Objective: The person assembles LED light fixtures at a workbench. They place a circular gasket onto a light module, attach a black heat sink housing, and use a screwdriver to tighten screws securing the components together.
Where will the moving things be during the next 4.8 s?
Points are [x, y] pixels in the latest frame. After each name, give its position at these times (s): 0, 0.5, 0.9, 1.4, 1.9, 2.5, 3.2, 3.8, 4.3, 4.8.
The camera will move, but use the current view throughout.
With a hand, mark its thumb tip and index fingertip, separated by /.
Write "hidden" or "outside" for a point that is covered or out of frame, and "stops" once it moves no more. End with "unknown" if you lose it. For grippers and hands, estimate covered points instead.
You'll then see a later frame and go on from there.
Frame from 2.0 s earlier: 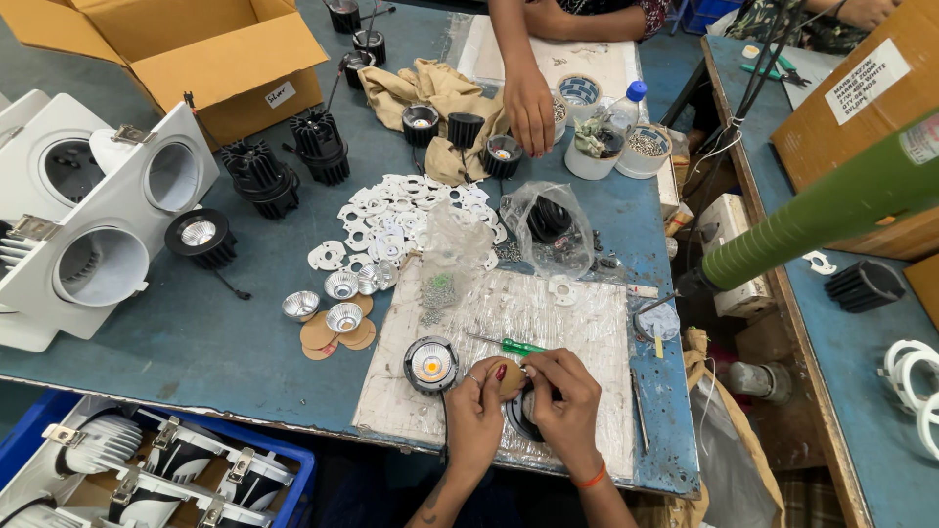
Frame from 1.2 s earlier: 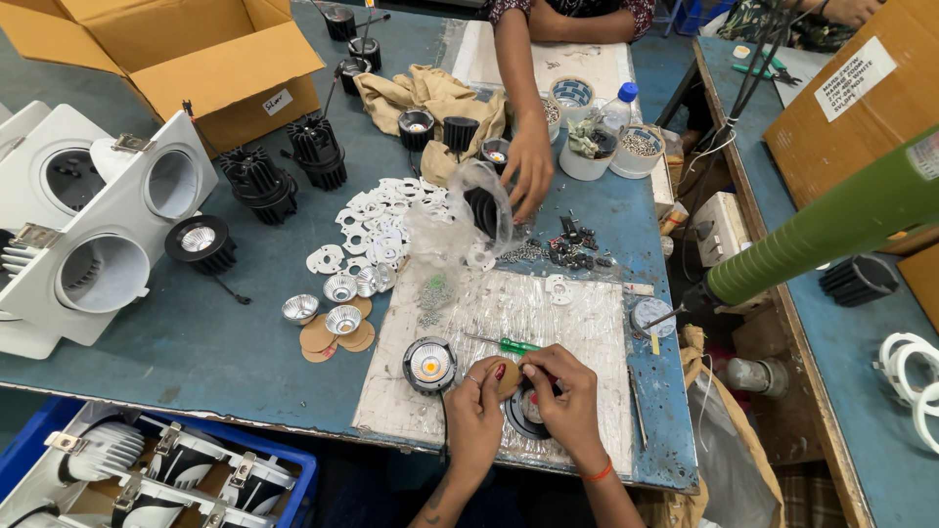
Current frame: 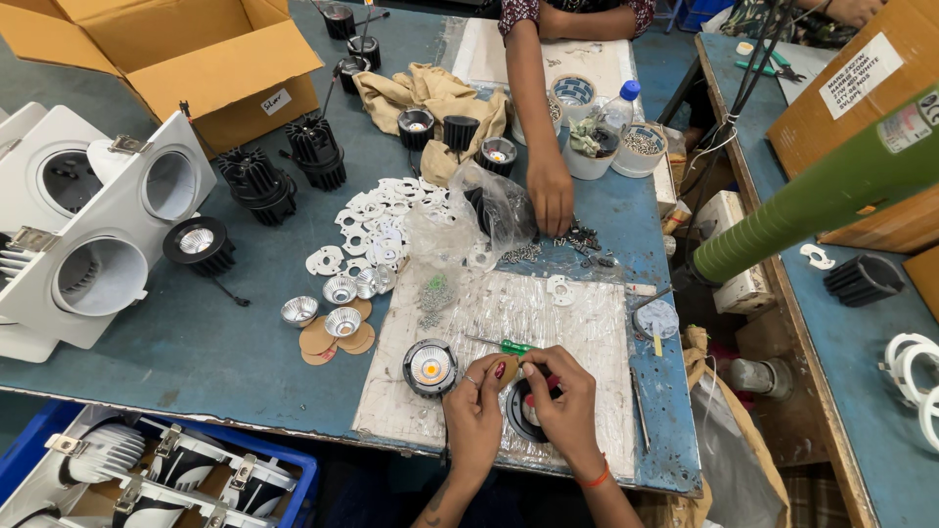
round lens disc with brown paper covering: [505, 368] [509, 368] [512, 371] [509, 369] [519, 377] [524, 362] [516, 368] stops
small blade knife with pink handle: [550, 387] [544, 386] [551, 386] [559, 384] [568, 383] hidden hidden hidden [584, 354] [578, 369]
left hand: [496, 371]/[502, 358] [500, 369]/[507, 354] [500, 369]/[507, 356] [500, 368]/[508, 357] [508, 370]/[517, 362] [517, 374]/[526, 359] [517, 375]/[523, 364] [521, 374]/[524, 363] [520, 372]/[524, 361] [513, 368]/[521, 358]
right hand: [528, 366]/[524, 357] [524, 364]/[526, 356] [522, 368]/[525, 356] [516, 374]/[520, 362] [542, 375]/[536, 354] [539, 370]/[538, 356] [566, 401]/[566, 372] [587, 335]/[567, 364] [576, 346]/[575, 350] [556, 354]/[553, 350]

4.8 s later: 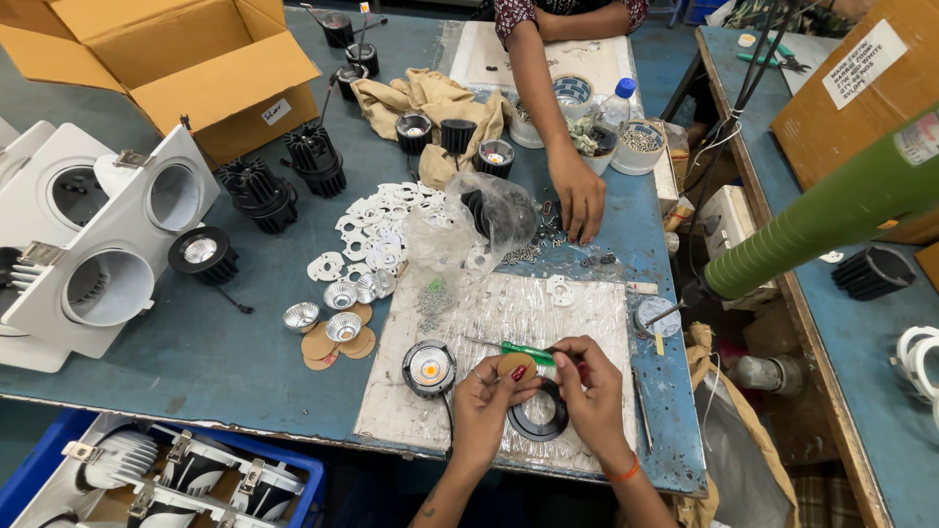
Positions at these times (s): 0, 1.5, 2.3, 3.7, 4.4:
small blade knife with pink handle: [578, 371] [571, 382] [574, 368] [571, 381] [561, 388]
right hand: [556, 356]/[553, 352] [542, 360]/[542, 355] [547, 358]/[544, 357] [542, 360]/[540, 358] [543, 363]/[538, 363]

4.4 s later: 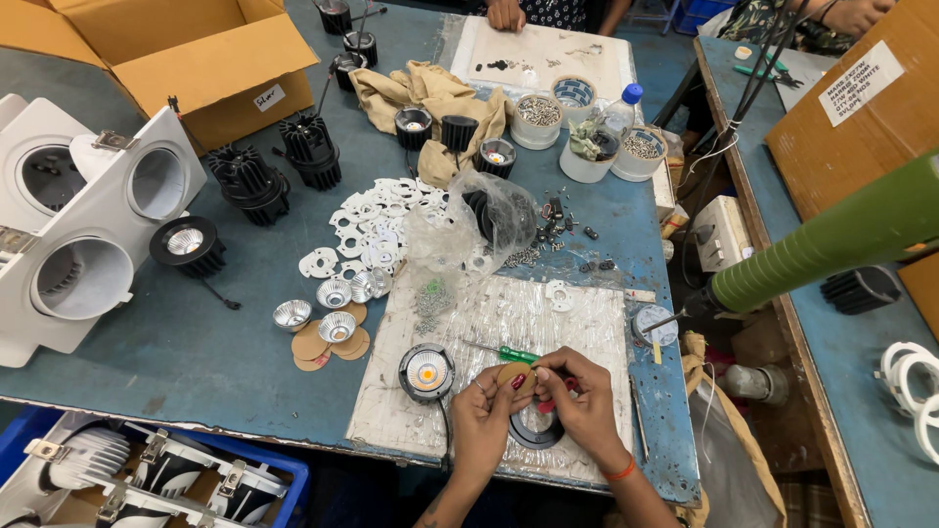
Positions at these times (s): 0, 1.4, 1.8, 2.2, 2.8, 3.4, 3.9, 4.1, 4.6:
small blade knife with pink handle: [558, 396] hidden hidden hidden hidden [572, 396] [592, 390] [599, 388] [619, 383]
right hand: [540, 370]/[535, 370] [544, 375]/[538, 368] [544, 376]/[538, 370] [544, 377]/[539, 372] [542, 377]/[539, 371] [542, 380]/[536, 375] [533, 387]/[528, 381] [559, 368]/[553, 359] [592, 369]/[591, 357]

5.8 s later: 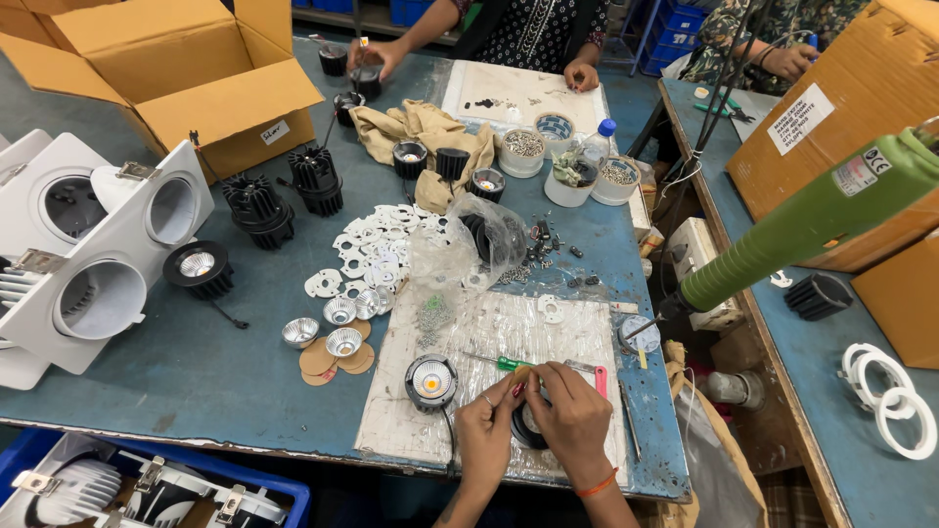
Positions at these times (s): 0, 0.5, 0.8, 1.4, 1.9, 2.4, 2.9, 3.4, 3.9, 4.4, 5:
brown backing paper circle: hidden hidden hidden hidden hidden hidden hidden hidden [538, 371] [640, 371] hidden
left hand: [512, 392]/[516, 365] [506, 390]/[513, 369] [506, 387]/[512, 367] [512, 391]/[514, 367] [508, 384]/[515, 367] [495, 380]/[510, 355] [513, 391]/[516, 361] [516, 400]/[518, 371] [516, 402]/[521, 374] [543, 383]/[543, 355] [539, 376]/[539, 346]
right hand: [533, 375]/[540, 367] [530, 385]/[535, 374] [540, 380]/[543, 367] [530, 374]/[536, 370] [517, 394]/[523, 382] [533, 398]/[538, 386] [533, 409]/[529, 386] [536, 398]/[537, 394] [552, 363]/[553, 362] [660, 374]/[662, 370] [731, 487]/[722, 471]

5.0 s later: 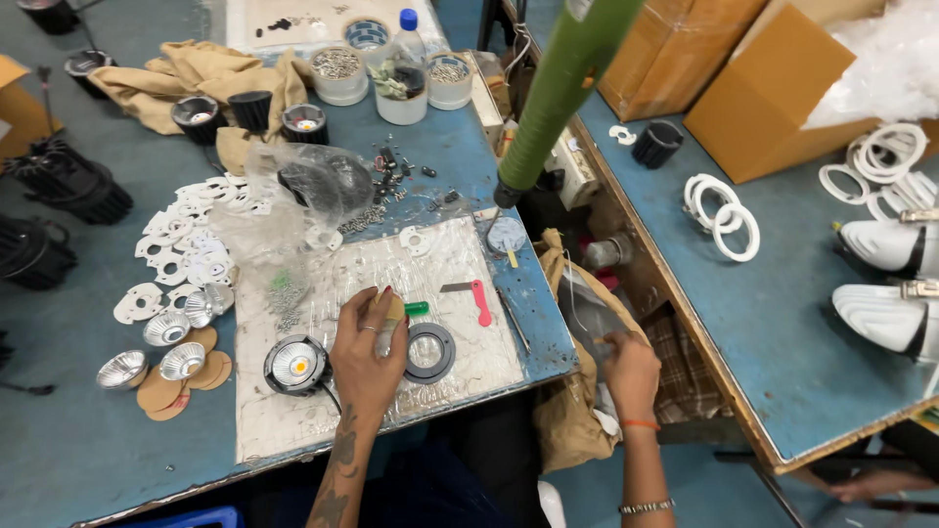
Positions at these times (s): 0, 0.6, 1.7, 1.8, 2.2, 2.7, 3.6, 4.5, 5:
round lens disc with brown paper covering: [390, 311] [387, 312] [376, 313] [374, 312] [376, 310] [380, 315] hidden [404, 319] [411, 310]
left hand: [401, 322]/[389, 292] [400, 320]/[384, 287] [387, 323]/[372, 293] [387, 323]/[372, 293] [388, 324]/[373, 291] [394, 328]/[374, 289] [405, 348]/[391, 292] [407, 335]/[399, 301] [411, 343]/[403, 301]
right hand: [617, 348]/[609, 336] [618, 322]/[621, 316] [513, 359]/[509, 346] [489, 371]/[502, 344] [496, 392]/[497, 371] [435, 352]/[420, 331] [405, 338]/[404, 327] [410, 313]/[407, 308] [423, 290]/[424, 286]

